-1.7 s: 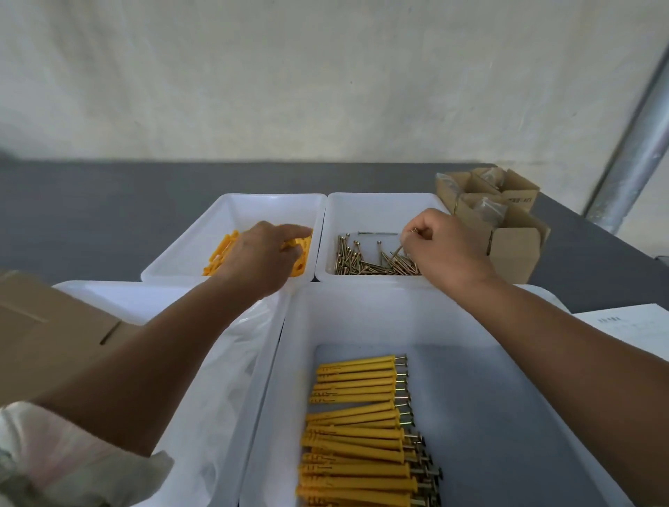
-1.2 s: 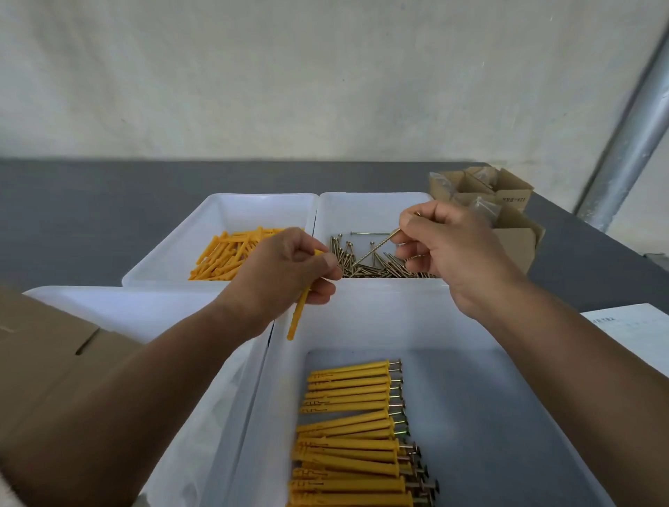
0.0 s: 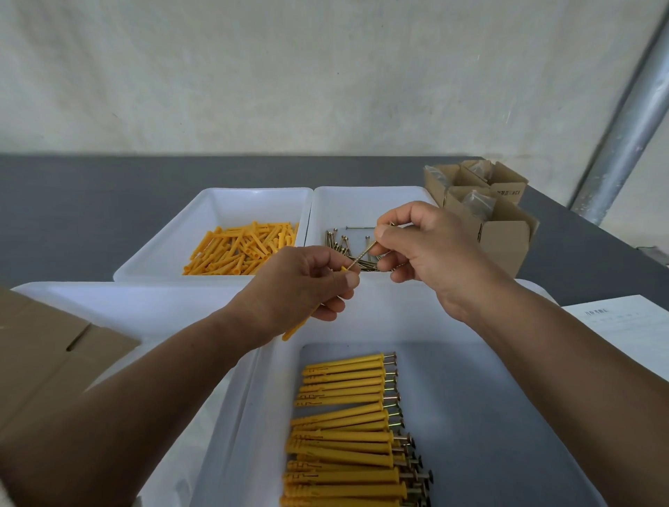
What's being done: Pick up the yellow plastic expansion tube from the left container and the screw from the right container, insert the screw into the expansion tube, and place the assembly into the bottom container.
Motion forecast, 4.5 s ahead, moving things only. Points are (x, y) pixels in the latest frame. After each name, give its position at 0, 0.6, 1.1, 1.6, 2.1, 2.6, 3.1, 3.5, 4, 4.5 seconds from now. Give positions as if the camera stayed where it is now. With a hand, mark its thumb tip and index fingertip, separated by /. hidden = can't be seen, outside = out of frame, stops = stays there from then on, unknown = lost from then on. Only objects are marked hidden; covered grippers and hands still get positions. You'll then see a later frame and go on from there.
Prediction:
yellow plastic expansion tube: (302, 322) (348, 284) (359, 299) (340, 348) stops
brass-colored screw: (365, 252) (363, 276) (369, 301) (375, 323) (380, 344) stops
left hand: (352, 275)/(357, 276) (344, 295)/(355, 265) (351, 291)/(355, 262) (284, 249)/(289, 237) (284, 250)/(276, 254) (283, 251)/(281, 259) (275, 250)/(281, 259) (275, 260)/(285, 266) (281, 235)/(280, 242) (277, 205)/(283, 217)
right hand: (376, 231)/(374, 226) (361, 258)/(356, 263) (361, 296)/(350, 293) (379, 326)/(365, 336) (368, 308)/(368, 320) (387, 248)/(404, 281) (374, 251)/(388, 260) (374, 251)/(407, 281) (381, 249)/(416, 287) (411, 224)/(387, 227)

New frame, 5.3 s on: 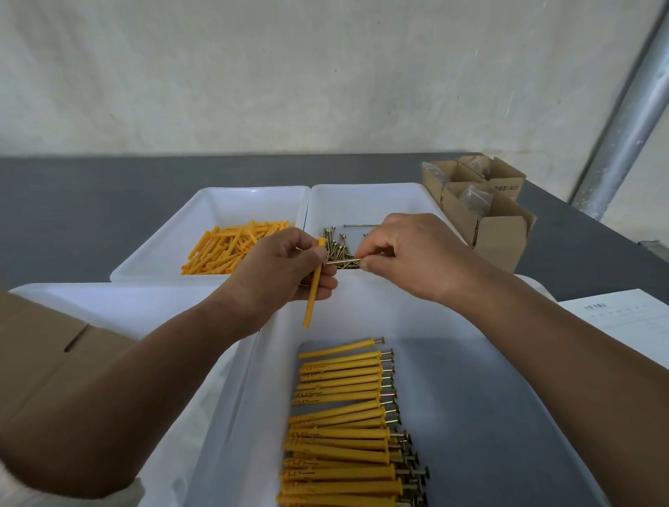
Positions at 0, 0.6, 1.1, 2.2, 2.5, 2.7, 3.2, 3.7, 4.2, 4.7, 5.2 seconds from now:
yellow plastic expansion tube: (315, 283) (322, 295) (326, 301) (357, 290) (337, 320) (336, 343) stops
brass-colored screw: (350, 260) (378, 221) (367, 233) hidden hidden hidden hidden (379, 340) stops
left hand: (320, 249)/(322, 258) (338, 267)/(340, 274) (343, 270)/(345, 278) (348, 282)/(348, 285) (328, 259)/(331, 259) (298, 242)/(302, 240) (275, 251)/(275, 257) (289, 249)/(283, 257) (294, 253)/(283, 273) (295, 256)/(275, 275) (282, 262)/(286, 264)
right hand: (359, 254)/(351, 257) (371, 227)/(378, 179) (365, 224)/(373, 202) (358, 285)/(355, 285) (378, 306)/(370, 314) (384, 322)/(372, 330) (384, 333)/(375, 336) (377, 233)/(400, 259) (375, 246)/(394, 260) (384, 249)/(402, 271) (410, 224)/(385, 224)

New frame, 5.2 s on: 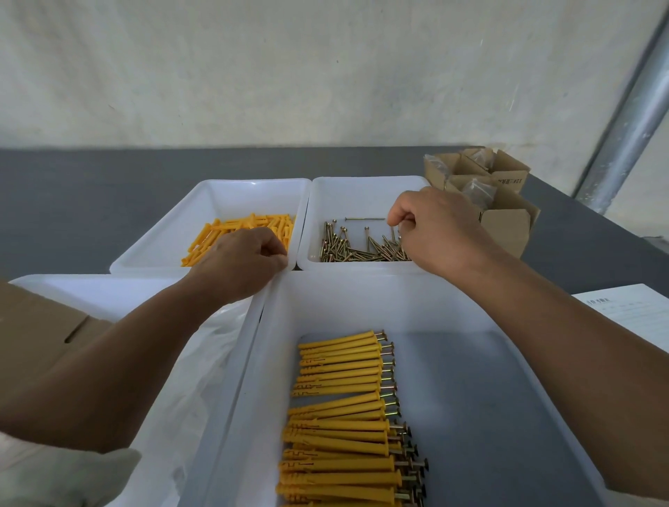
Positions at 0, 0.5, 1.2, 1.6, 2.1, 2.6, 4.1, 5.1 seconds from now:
yellow plastic expansion tube: hidden (276, 235) (292, 244) (304, 245) (328, 262) (334, 299) (336, 340) (336, 340)
brass-colored screw: (393, 232) (368, 216) (355, 219) (346, 236) hidden hidden (379, 333) (379, 333)
left hand: (282, 255)/(286, 257) (310, 227)/(305, 230) (326, 241)/(314, 233) (335, 247)/(322, 238) (352, 267)/(340, 233) (326, 257)/(336, 233) (285, 242)/(279, 259) (279, 251)/(283, 254)
right hand: (412, 217)/(387, 217) (394, 192)/(381, 186) (378, 197)/(368, 191) (354, 221)/(351, 221) (343, 243)/(340, 259) (367, 290)/(369, 300) (380, 235)/(404, 259) (360, 251)/(347, 255)

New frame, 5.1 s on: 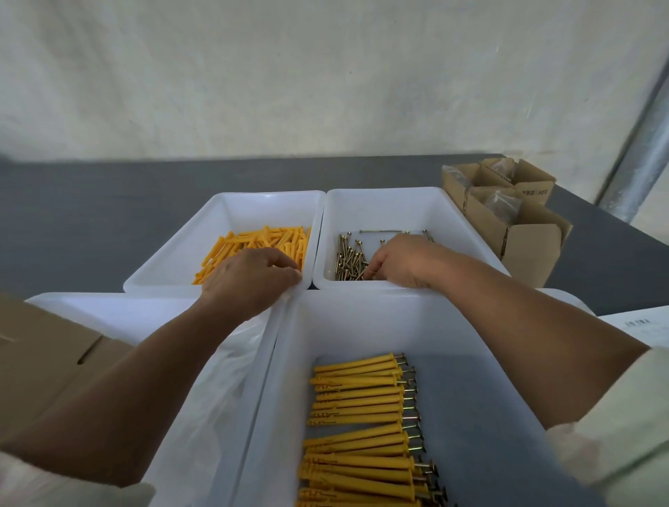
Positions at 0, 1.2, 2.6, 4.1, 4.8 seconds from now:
yellow plastic expansion tube: hidden (335, 301) (372, 294) (351, 368) (354, 369)
brass-colored screw: hidden (405, 243) (391, 289) hidden (406, 369)
left hand: (294, 268)/(298, 271) (358, 276)/(381, 281) (378, 311)/(379, 284) (288, 258)/(275, 281) (291, 259)/(284, 274)
right hand: (377, 268)/(364, 271) (406, 254)/(387, 221) (388, 287)/(361, 281) (394, 352)/(390, 358) (410, 252)/(424, 280)

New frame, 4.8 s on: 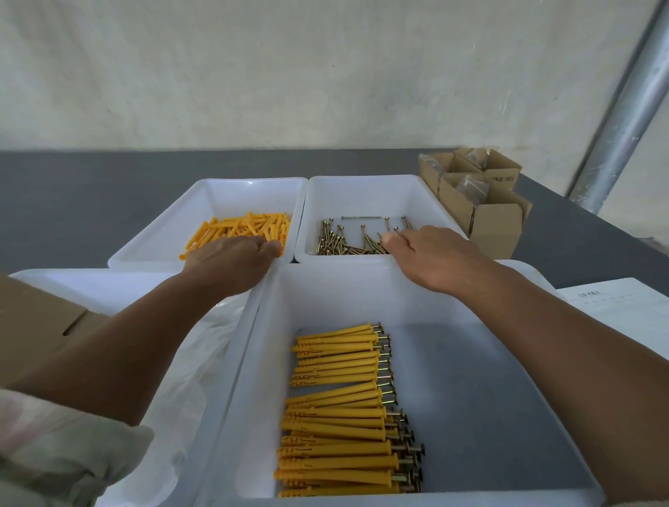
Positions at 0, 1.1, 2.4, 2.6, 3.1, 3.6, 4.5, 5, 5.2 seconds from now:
yellow plastic expansion tube: hidden hidden hidden hidden (240, 197) (341, 263) (336, 294) stops
brass-colored screw: hidden hidden hidden hidden hidden hidden (388, 225) (382, 232) (378, 235)
left hand: (274, 237)/(268, 253) (273, 242)/(267, 258) (267, 230)/(256, 234) (261, 221)/(249, 229) (253, 194)/(244, 203) (350, 235)/(352, 229) (358, 269)/(358, 265) stops
right hand: (386, 228)/(399, 256) (382, 245)/(382, 258) (380, 245)/(377, 256) (380, 248)/(379, 263) (382, 248)/(389, 266) (381, 247)/(397, 254) (415, 198)/(416, 195) (403, 209)/(398, 206) (395, 215)/(389, 211)

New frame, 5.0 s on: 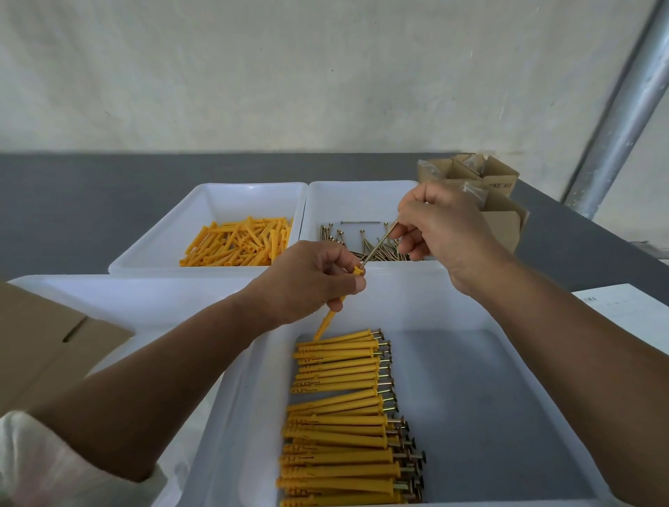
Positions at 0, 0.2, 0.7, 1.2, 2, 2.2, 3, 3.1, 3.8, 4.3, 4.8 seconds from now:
yellow plastic expansion tube: (337, 304) (336, 305) (334, 305) (331, 304) (333, 329) (334, 337) stops
brass-colored screw: (383, 239) (379, 243) (367, 258) (367, 268) hidden hidden (376, 334) stops
left hand: (361, 279)/(360, 276) (362, 279)/(361, 276) (363, 279)/(362, 277) (364, 285)/(357, 269) (340, 278)/(352, 256) (341, 279)/(353, 256) (238, 246)/(258, 237) (240, 246)/(254, 248) (264, 250)/(254, 269) (273, 248)/(252, 276) (273, 249)/(257, 275)
right hand: (403, 216)/(398, 214) (396, 222)/(390, 219) (373, 248)/(365, 243) (366, 263)/(343, 267) (372, 308)/(359, 316) (371, 315)/(361, 322) (366, 250)/(363, 264) (376, 239)/(379, 255) (371, 250)/(379, 248) (372, 253)/(375, 259) (374, 254)/(385, 261)

